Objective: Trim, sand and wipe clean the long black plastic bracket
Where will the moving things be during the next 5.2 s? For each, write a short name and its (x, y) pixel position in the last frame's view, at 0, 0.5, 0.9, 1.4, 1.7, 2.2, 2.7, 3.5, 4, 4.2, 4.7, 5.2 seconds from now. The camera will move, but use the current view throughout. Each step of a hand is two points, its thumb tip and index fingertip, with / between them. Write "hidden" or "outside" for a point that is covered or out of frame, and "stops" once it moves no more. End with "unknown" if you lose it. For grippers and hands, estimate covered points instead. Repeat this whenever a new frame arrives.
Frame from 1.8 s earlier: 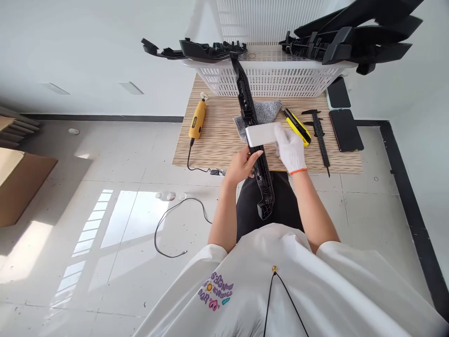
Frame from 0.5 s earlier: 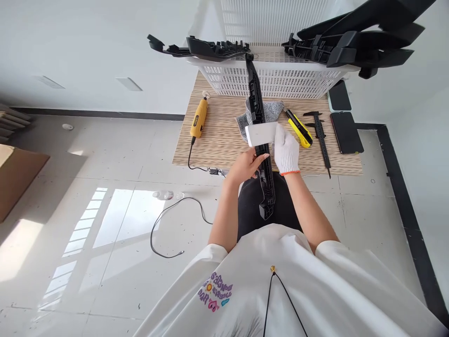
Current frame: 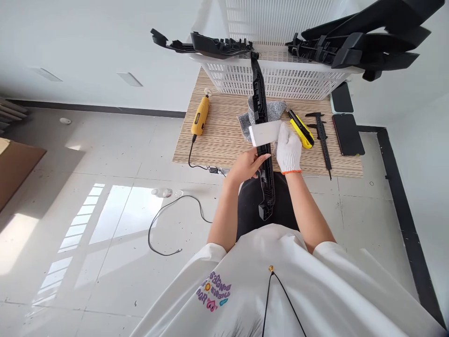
white sanding block: (266, 134) (267, 134) (284, 133) (272, 132) (279, 125) (286, 123) (269, 133) (277, 127) (275, 129) (268, 133) (267, 134) (271, 130)

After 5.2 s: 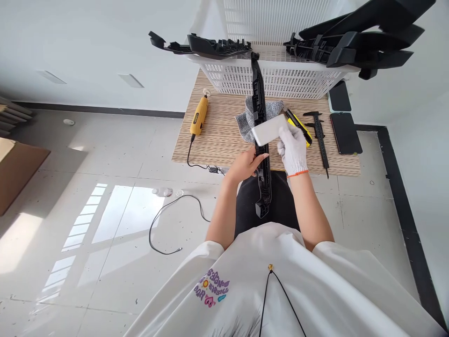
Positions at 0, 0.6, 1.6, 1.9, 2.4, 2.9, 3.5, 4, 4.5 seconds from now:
white sanding block: (269, 129) (264, 134) (262, 135) (266, 130) (270, 128) (270, 128) (264, 132) stops
right hand: (277, 126)/(278, 128) (278, 129)/(281, 117) (276, 127)/(274, 124) (277, 126)/(275, 121) (279, 124)/(276, 121) (278, 125)/(276, 130) (276, 125)/(275, 132) (277, 128)/(277, 132) (278, 130)/(277, 135)

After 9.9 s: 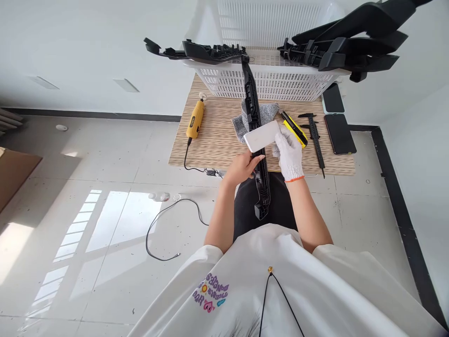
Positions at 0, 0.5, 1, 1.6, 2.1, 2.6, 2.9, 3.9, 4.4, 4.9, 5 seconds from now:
right hand: (279, 131)/(276, 127) (277, 129)/(275, 129) (277, 129)/(275, 131) (276, 127)/(275, 134) (270, 127)/(271, 135) (273, 127)/(273, 133) (276, 126)/(275, 135) (266, 133)/(267, 139) (268, 131)/(268, 140) unknown

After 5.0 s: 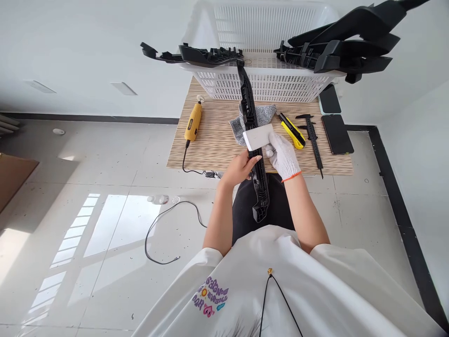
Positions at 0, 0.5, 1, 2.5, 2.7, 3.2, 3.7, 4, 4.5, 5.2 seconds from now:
white sanding block: (259, 137) (261, 135) (257, 135) (254, 140) (255, 139) (251, 142) (255, 137) (256, 138) (253, 140) (260, 133)

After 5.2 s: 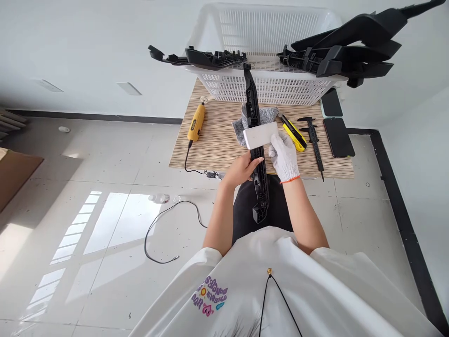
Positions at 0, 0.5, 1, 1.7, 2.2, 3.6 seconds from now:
left hand: (263, 159)/(254, 164) (262, 158)/(256, 164) (260, 156)/(255, 162) (259, 155)/(258, 155) (260, 155)/(257, 157) (260, 155)/(254, 162)

